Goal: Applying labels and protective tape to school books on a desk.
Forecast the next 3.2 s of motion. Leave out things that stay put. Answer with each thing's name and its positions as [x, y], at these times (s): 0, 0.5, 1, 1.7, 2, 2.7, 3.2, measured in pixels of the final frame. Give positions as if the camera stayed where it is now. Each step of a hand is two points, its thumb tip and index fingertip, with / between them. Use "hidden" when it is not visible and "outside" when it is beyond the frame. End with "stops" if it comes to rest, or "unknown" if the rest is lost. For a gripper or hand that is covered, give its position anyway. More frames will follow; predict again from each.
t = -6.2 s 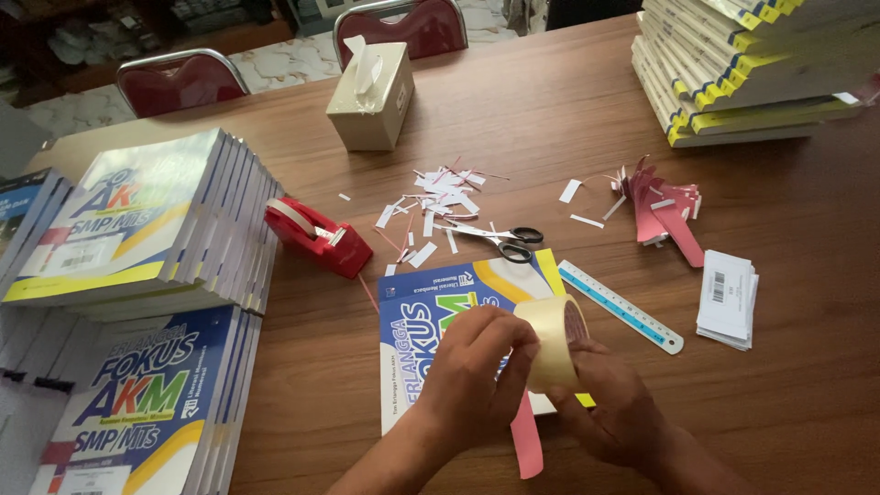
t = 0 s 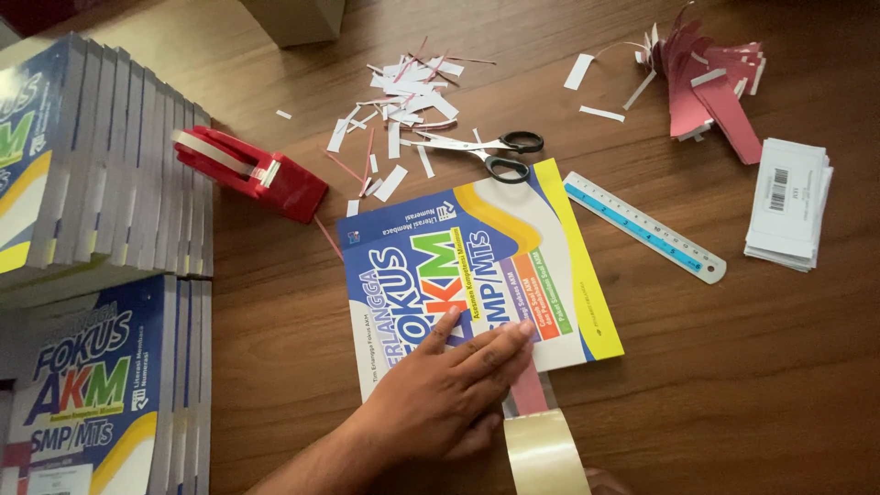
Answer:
blue, white and yellow Fokus AKM book: [477, 286] [477, 286] [477, 286] [457, 258] [449, 197] [475, 480] [467, 396]
roll of wide clear tape: hidden hidden [547, 447] [529, 377] [517, 319] [598, 437] [479, 332]
pink paper label strip: [528, 389] [528, 389] [528, 389] [494, 316] [474, 222] outside hidden
left hand: [494, 414]/[526, 350] [497, 425]/[536, 358] [489, 397]/[473, 305] [422, 309]/[398, 313] [413, 220]/[359, 207] [376, 465]/[278, 479] [408, 294]/[392, 303]

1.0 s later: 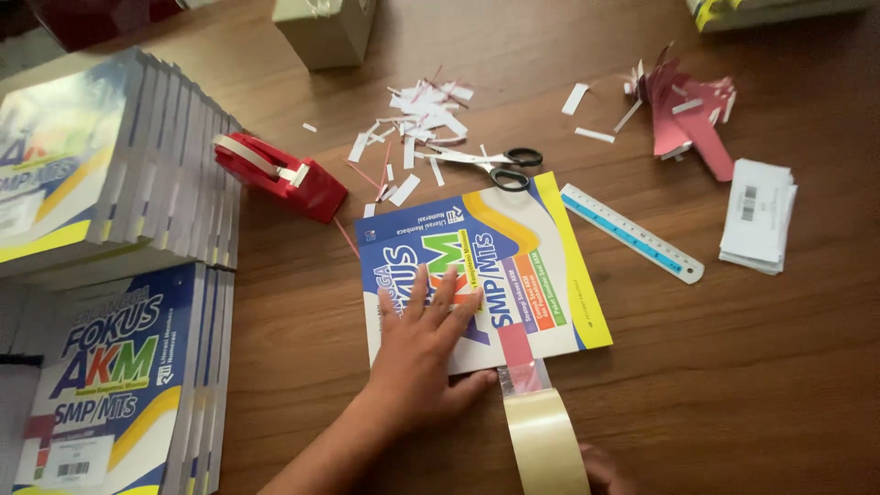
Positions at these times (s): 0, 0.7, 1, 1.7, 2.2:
blue, white and yellow Fokus AKM book: [484, 278] [470, 248] [467, 190] [494, 395] [474, 376]
roll of wide clear tape: [546, 444] [533, 355] [526, 285] [594, 401] [489, 312]
pink paper label strip: [520, 360] [504, 292] [492, 202] [510, 403] hidden
left hand: [495, 378]/[483, 293] [438, 291]/[416, 294] [437, 206]/[390, 194] [420, 367]/[340, 383] [424, 280]/[408, 290]
right hand: [561, 484]/[547, 459] [558, 428]/[549, 395] [550, 353]/[531, 333] [604, 479]/[598, 403] [512, 370]/[499, 337]

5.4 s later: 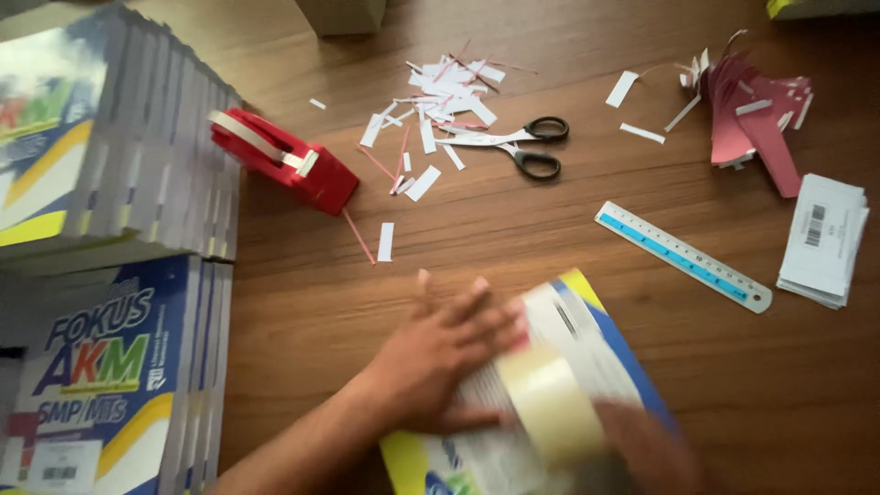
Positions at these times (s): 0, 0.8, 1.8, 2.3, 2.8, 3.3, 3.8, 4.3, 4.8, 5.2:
blue, white and yellow Fokus AKM book: [529, 410] outside [536, 439] [522, 410] stops
roll of wide clear tape: [553, 404] [486, 403] [493, 435] [492, 400] stops
black-handled scissors: [509, 143] [509, 143] [509, 143] [495, 169] [502, 224] [502, 230] [526, 201] [494, 234] [496, 234] [537, 214]
pink paper label strip: [517, 327] outside hidden hidden hidden hidden hidden hidden hidden hidden
small clump of white paper scraps: hidden hidden hidden hidden [415, 222] [444, 198] [472, 174] [438, 225] [392, 199] [404, 222]
left hand: [507, 426]/[525, 333] outside [523, 489]/[492, 426] [494, 410]/[488, 404] [419, 320]/[396, 263] [445, 214]/[442, 221] [389, 191]/[386, 169] [447, 229]/[436, 170] [388, 194]/[384, 172] [368, 186]/[360, 154]
right hand: [573, 480]/[581, 398] [509, 406]/[557, 318] [541, 383]/[506, 315] [519, 187]/[527, 173] [510, 271]/[531, 211] [524, 272]/[536, 206] [529, 251]/[557, 195] [515, 283]/[519, 219] [518, 282]/[521, 222] [532, 257]/[544, 215]

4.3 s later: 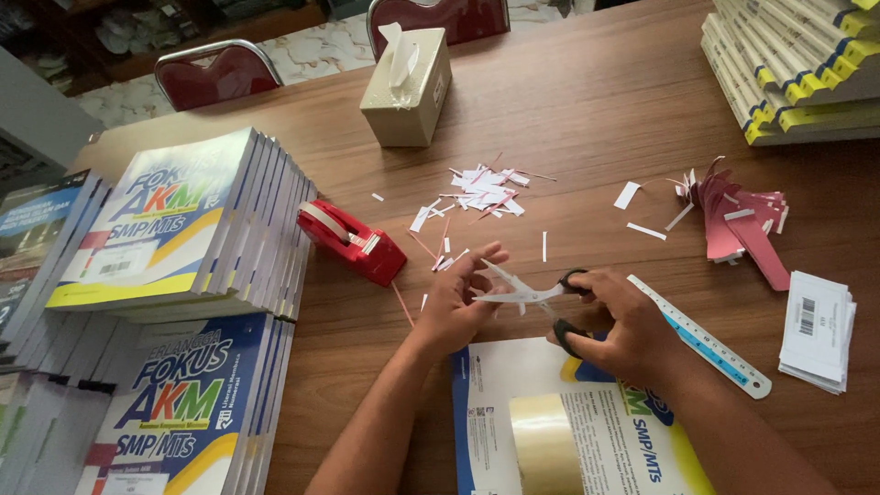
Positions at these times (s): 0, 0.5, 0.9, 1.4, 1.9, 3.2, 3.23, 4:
roll of wide clear tape: [543, 444] [543, 444] [543, 444] [543, 444] [558, 446] stops
black-handled scissors: [540, 298] [542, 298] [579, 284] [707, 389] outside outside outside outside
small clump of white paper scraps: [500, 286] [462, 263] [473, 284] stops
left hand: [506, 291]/[498, 242] [456, 259]/[452, 241] [449, 252]/[442, 226] outside/[540, 394] [566, 488]/[547, 394] outside/[553, 391] stops
right hand: [563, 341]/[567, 286] [565, 341]/[569, 288] [577, 319]/[588, 284] [704, 454]/[665, 388] outside outside outside outside

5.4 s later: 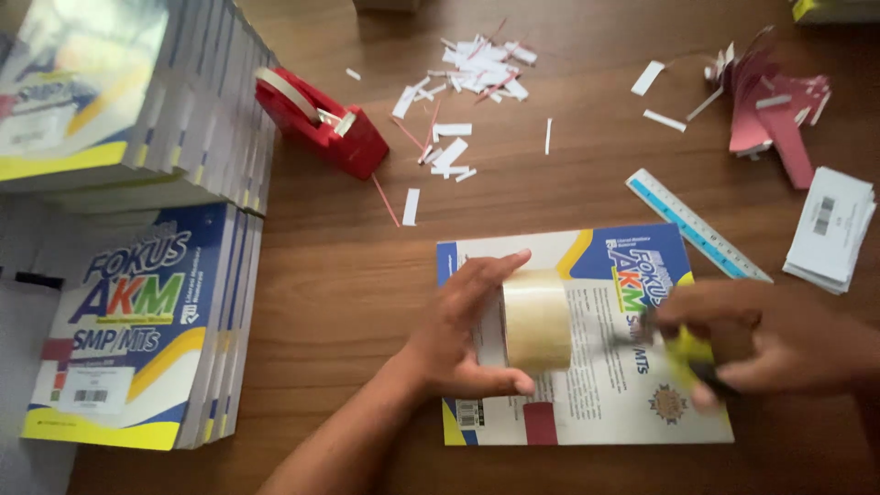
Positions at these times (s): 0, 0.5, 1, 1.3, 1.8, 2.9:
roll of wide clear tape: [536, 320] [523, 203] [540, 152] stops
black-handled scissors: [657, 341] [626, 165] [617, 179] [628, 184] stops
left hand: [540, 378]/[528, 256] [552, 236]/[524, 161] [565, 195]/[543, 100] [544, 306]/[533, 259] [543, 458]/[526, 306] [523, 346]/[531, 314]
right hand: [697, 392]/[653, 338] [645, 207]/[650, 175] [641, 209]/[635, 189] [620, 286]/[631, 277] [539, 385]/[584, 380] [534, 404]/[594, 377]

